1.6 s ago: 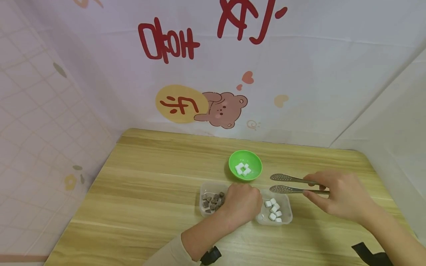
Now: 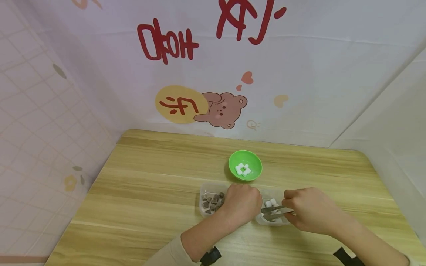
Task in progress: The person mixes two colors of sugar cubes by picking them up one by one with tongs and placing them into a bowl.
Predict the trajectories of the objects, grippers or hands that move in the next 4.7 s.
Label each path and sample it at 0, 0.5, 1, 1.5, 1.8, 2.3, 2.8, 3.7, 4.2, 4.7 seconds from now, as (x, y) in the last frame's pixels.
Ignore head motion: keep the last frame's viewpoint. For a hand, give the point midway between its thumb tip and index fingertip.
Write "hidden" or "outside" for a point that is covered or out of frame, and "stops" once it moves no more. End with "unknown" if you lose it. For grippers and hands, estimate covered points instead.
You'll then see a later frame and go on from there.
metal tongs: (282, 211) (291, 203) (296, 188) (279, 168) (271, 167) (280, 167) (296, 176) (300, 197) (290, 202) (285, 201)
white sugar cube: (272, 212) (267, 203) (269, 184) (255, 161) (248, 161) (245, 163) stops
right hand: (292, 216) (299, 209) (302, 192) (287, 173) (276, 172) (286, 172) (300, 179) (305, 199) (298, 206) (297, 206)

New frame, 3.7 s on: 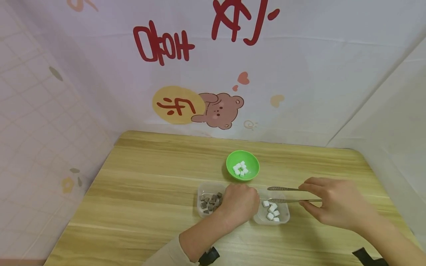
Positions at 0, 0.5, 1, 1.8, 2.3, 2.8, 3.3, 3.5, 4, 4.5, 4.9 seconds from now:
metal tongs: (296, 195) (287, 200) (282, 200) (279, 199) (287, 197) (287, 178) (267, 163) (267, 163) (277, 166) (288, 170) (294, 178)
white sugar cube: (266, 204) (266, 204) (266, 204) (265, 202) (265, 196) (251, 180) (239, 167) (235, 162) stops
right hand: (301, 197) (295, 204) (294, 204) (289, 205) (293, 201) (294, 183) (274, 168) (273, 168) (284, 171) (293, 174) (300, 180)

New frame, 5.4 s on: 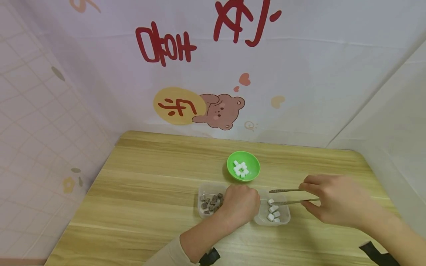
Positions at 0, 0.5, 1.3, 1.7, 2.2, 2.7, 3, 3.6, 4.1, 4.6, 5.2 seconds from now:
metal tongs: (296, 197) (288, 202) (282, 202) (284, 201) (292, 195) (283, 175) (271, 167) (273, 164) (290, 171) (297, 184) (291, 200)
white sugar cube: (272, 208) (272, 208) (273, 207) (272, 206) (269, 198) (259, 174) (245, 165) (242, 168) stops
right hand: (302, 198) (300, 205) (299, 204) (298, 204) (297, 200) (291, 178) (277, 170) (281, 168) (296, 172) (303, 186) (299, 204)

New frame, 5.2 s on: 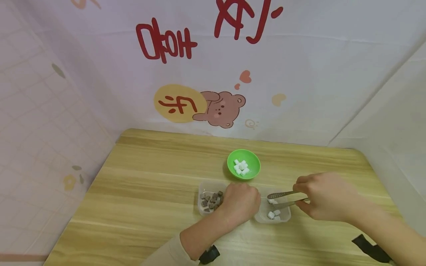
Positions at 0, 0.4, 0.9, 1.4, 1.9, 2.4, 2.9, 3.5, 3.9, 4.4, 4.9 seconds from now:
metal tongs: (291, 198) (284, 205) (282, 208) (285, 204) (296, 191) (287, 170) (275, 167) (285, 166) (296, 175) (298, 191) (288, 200)
white sugar cube: (271, 215) (270, 214) (270, 213) (269, 207) (272, 192) (260, 167) (246, 172) stops
right hand: (299, 202) (299, 209) (299, 209) (297, 210) (300, 195) (294, 174) (282, 171) (292, 170) (303, 179) (303, 195) (303, 204)

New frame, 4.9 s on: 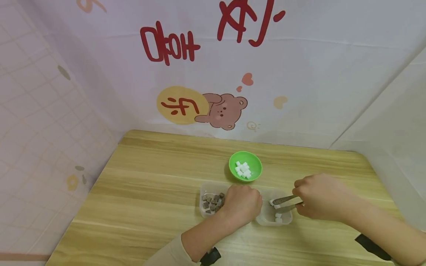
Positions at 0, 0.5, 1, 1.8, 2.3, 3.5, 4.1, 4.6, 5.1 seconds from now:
metal tongs: (290, 202) (284, 206) (280, 210) (296, 199) (289, 174) (288, 170) (302, 182) (299, 196) (287, 202)
white sugar cube: (278, 215) hidden hidden (275, 200) (263, 170) (244, 170) (244, 170) (244, 170) hidden
right hand: (305, 206) (303, 205) (297, 207) (305, 204) (297, 180) (294, 173) (311, 185) (306, 197) (306, 205)

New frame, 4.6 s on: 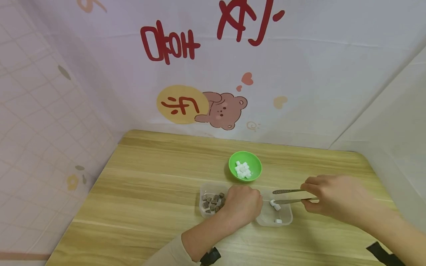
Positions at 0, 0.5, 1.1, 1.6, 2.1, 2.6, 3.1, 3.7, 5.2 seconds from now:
metal tongs: (298, 195) (286, 202) (278, 205) (278, 209) (278, 210) (290, 197) (281, 170) (273, 163) (297, 191)
white sugar cube: (277, 207) (277, 207) (277, 207) (278, 210) hidden hidden hidden (246, 169) (246, 169)
right hand: (305, 196) (306, 204) (300, 205) (299, 209) (300, 208) (305, 201) (292, 175) (280, 166) (305, 193)

